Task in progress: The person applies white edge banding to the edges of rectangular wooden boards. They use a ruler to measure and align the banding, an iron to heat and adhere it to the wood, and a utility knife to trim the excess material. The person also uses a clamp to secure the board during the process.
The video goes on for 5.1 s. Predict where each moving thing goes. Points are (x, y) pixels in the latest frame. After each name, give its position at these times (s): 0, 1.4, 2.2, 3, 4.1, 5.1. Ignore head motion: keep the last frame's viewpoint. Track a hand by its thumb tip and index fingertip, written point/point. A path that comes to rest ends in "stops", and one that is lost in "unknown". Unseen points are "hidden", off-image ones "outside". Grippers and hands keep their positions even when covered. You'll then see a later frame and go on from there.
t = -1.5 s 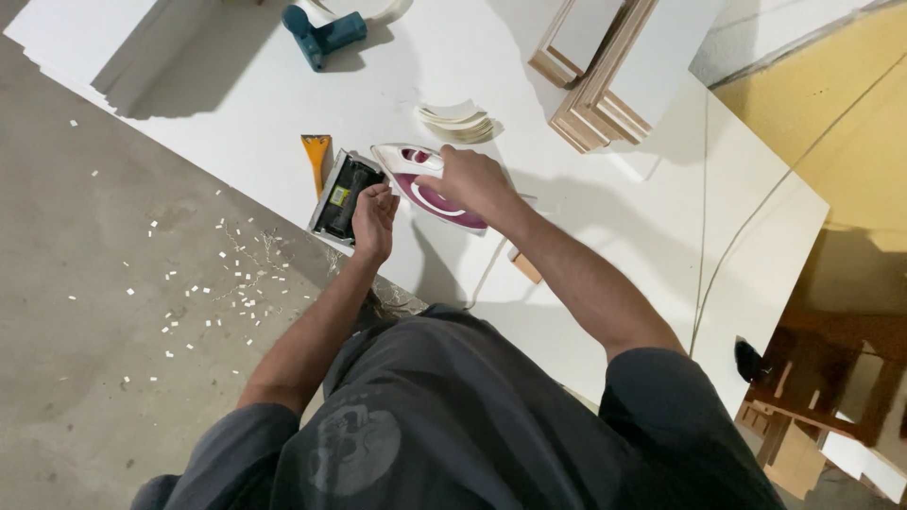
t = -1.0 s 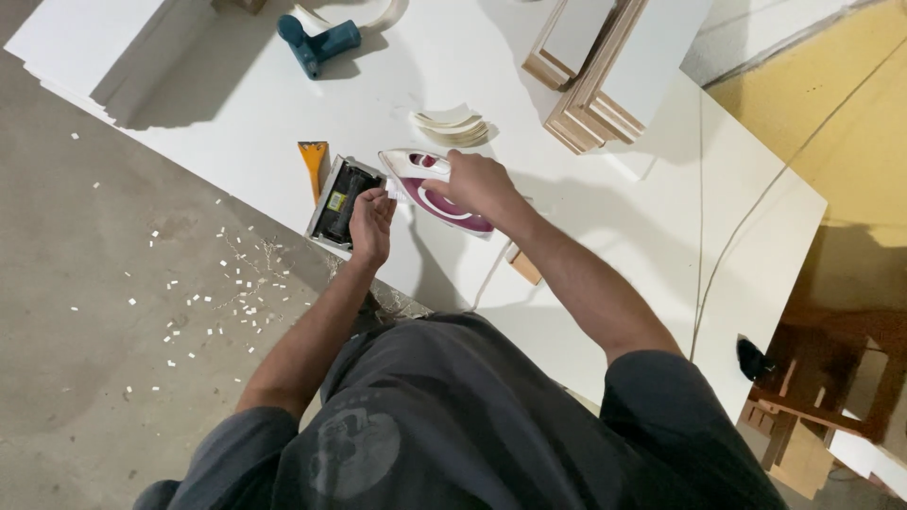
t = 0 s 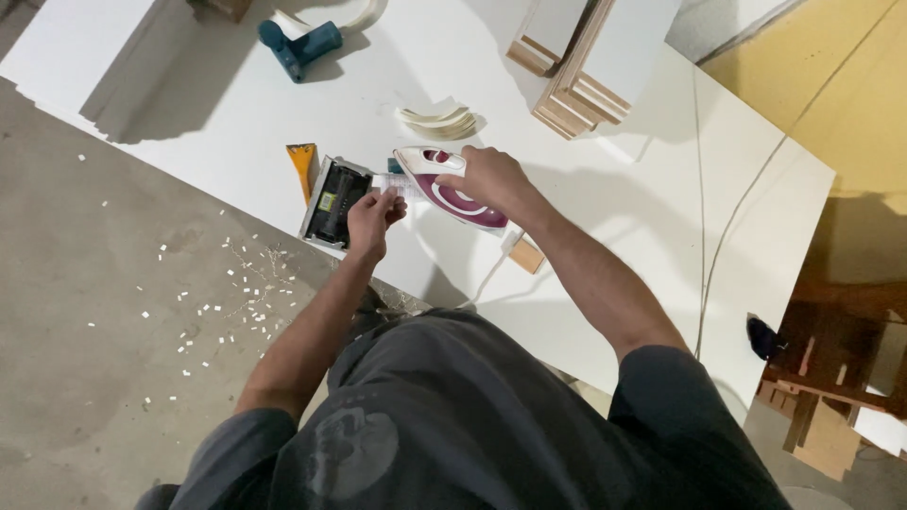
white and purple clothes iron: (449, 187) (550, 194) (532, 194) (673, 231) (606, 229) (613, 225)
folded white paper sheet: (395, 186) (471, 191) (465, 191) (618, 166) (533, 166) (533, 166)
white rectangular board: (401, 194) (401, 194) (401, 194) (401, 194) (401, 194) (461, 194)
small wooden block: (526, 255) (526, 255) (526, 255) (526, 255) (526, 255) (541, 208)
left hand: (394, 188)/(390, 206) (442, 200)/(433, 210) (435, 195)/(433, 204) (610, 137)/(600, 142) (478, 131)/(474, 116) (395, 188)/(392, 172)
right hand: (438, 180)/(468, 170) (548, 190)/(571, 182) (528, 188)/(553, 178) (663, 257)/(675, 264) (594, 251)/(613, 255) (537, 220)/(559, 206)

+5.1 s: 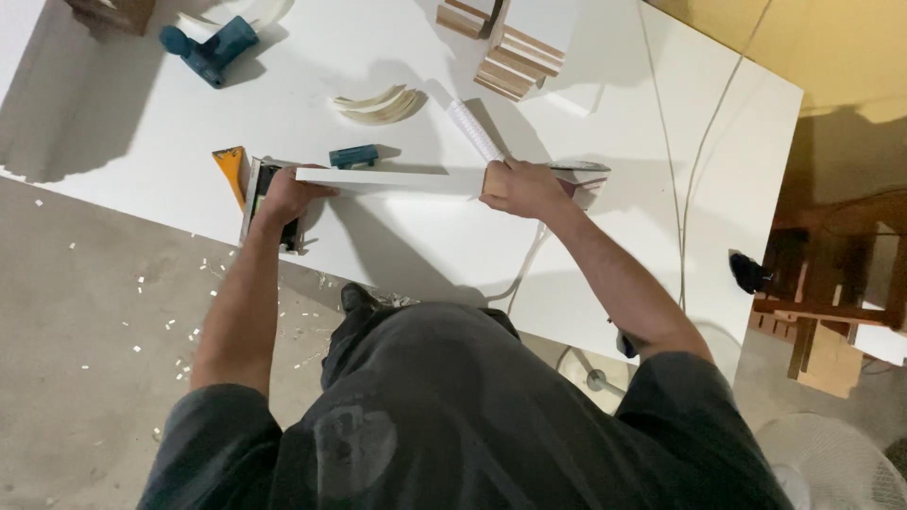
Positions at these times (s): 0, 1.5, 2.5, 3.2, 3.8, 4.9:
white rectangular board: (404, 183) (388, 186) (385, 189) (388, 189) stops
small wooden block: (489, 184) (405, 195) (397, 188) (313, 181) (485, 192) (466, 240)
left hand: (335, 188)/(330, 172) (331, 192)/(327, 181) (332, 200)/(331, 183) (336, 195)/(325, 193) (330, 196)/(326, 180) (201, 63)/(198, 78)
right hand: (483, 197)/(503, 179) (399, 205)/(402, 176) (392, 198)/(395, 171) (296, 195)/(306, 158) (479, 202)/(492, 183) (402, 247)/(411, 248)

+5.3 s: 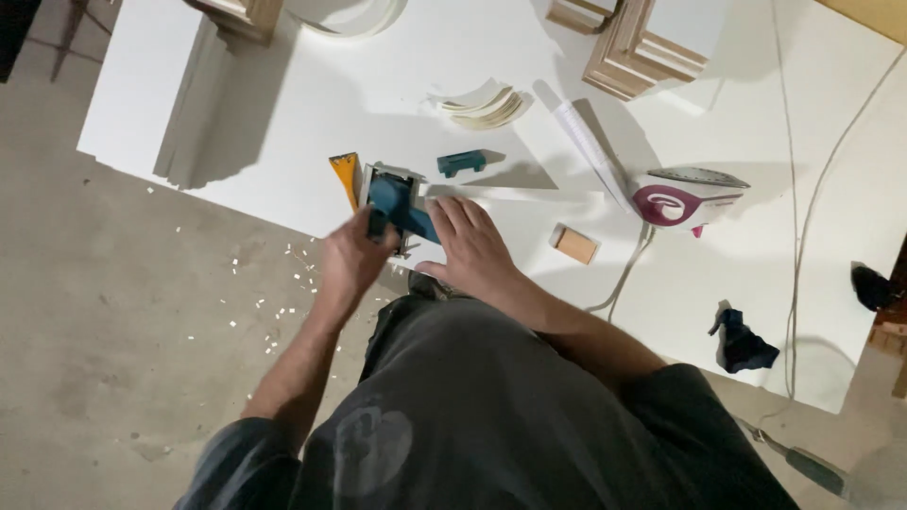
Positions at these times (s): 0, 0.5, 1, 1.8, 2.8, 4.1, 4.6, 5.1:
white rectangular board: (513, 195) (509, 194) (509, 193) (511, 191) (528, 209) (519, 201) (491, 198) (493, 199)
teal end cutter with handle and knob: (397, 210) (412, 223) (424, 202) (421, 184) (305, 280) (619, 178) (599, 198) (606, 200)
left hand: (400, 231)/(385, 226) (419, 233)/(401, 225) (425, 210)/(401, 200) (426, 165)/(409, 176) (311, 285)/(250, 250) (610, 198)/(583, 181) (576, 210)/(578, 183) (573, 208)/(574, 183)
right hand: (418, 266)/(427, 206) (436, 241)/(434, 209) (440, 226)/(446, 185) (438, 202)/(443, 185) (431, 228)/(428, 205) (579, 210)/(581, 213) (582, 213)/(579, 219) (606, 202)/(602, 207)

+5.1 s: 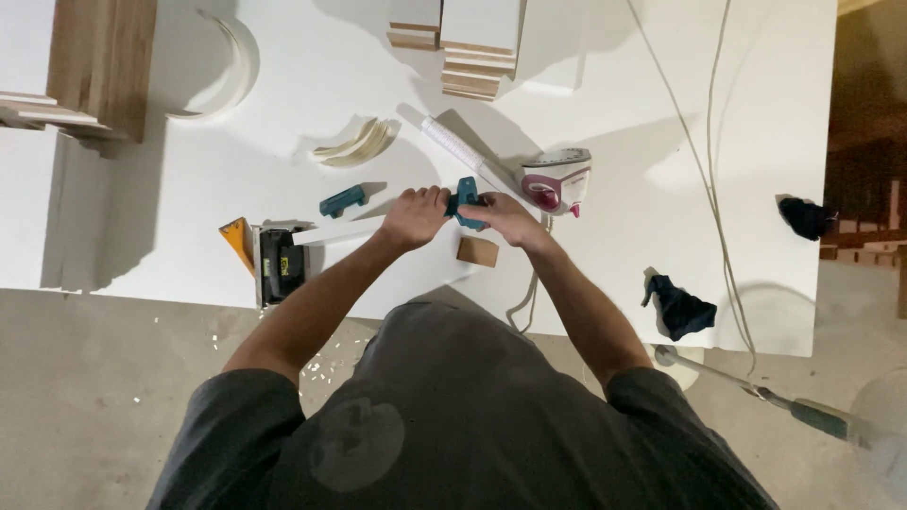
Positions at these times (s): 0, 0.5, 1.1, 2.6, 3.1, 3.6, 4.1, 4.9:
white rectangular board: (371, 228) (375, 228) (384, 228) (405, 295) (411, 304) stops
teal end cutter with handle and knob: (466, 204) (487, 202) (413, 296) (287, 95) (270, 95) stops
small teal edge trimmer: (343, 200) (343, 200) (343, 200) (343, 200) (343, 200) (343, 200) (369, 334) (332, 330)
left hand: (450, 218)/(443, 193) (425, 228)/(415, 172) (410, 322)/(392, 317) (285, 122)/(272, 109) (359, 227)/(367, 210) (412, 307)/(434, 284) (409, 299)/(432, 276) (412, 298)/(432, 278)
right hand: (454, 208)/(468, 212) (497, 201)/(495, 201) (413, 287)/(416, 290) (407, 305)/(416, 305) (414, 320)/(420, 324) (315, 193)/(353, 192) (364, 327)/(387, 327) (337, 328)/(355, 333)

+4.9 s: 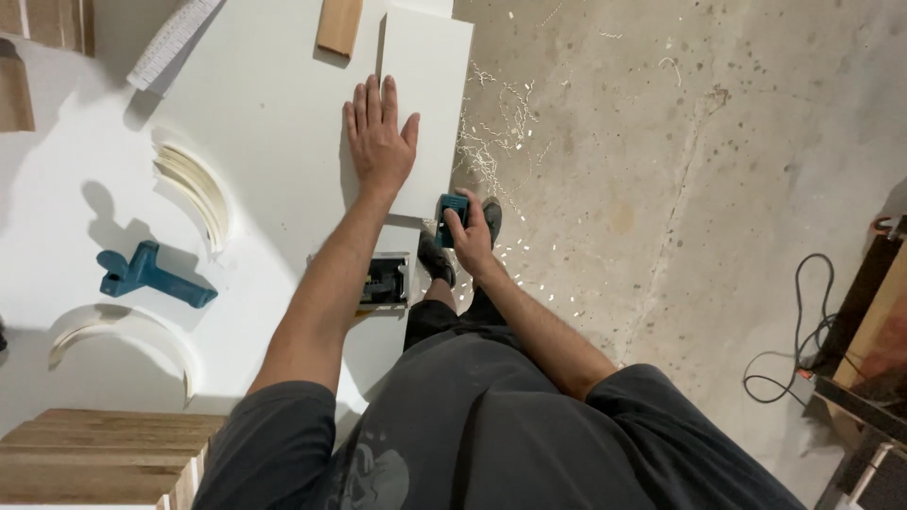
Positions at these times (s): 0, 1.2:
small teal edge trimmer: (452, 220) (534, 145)
right hand: (448, 210)/(456, 191) (538, 130)/(528, 130)

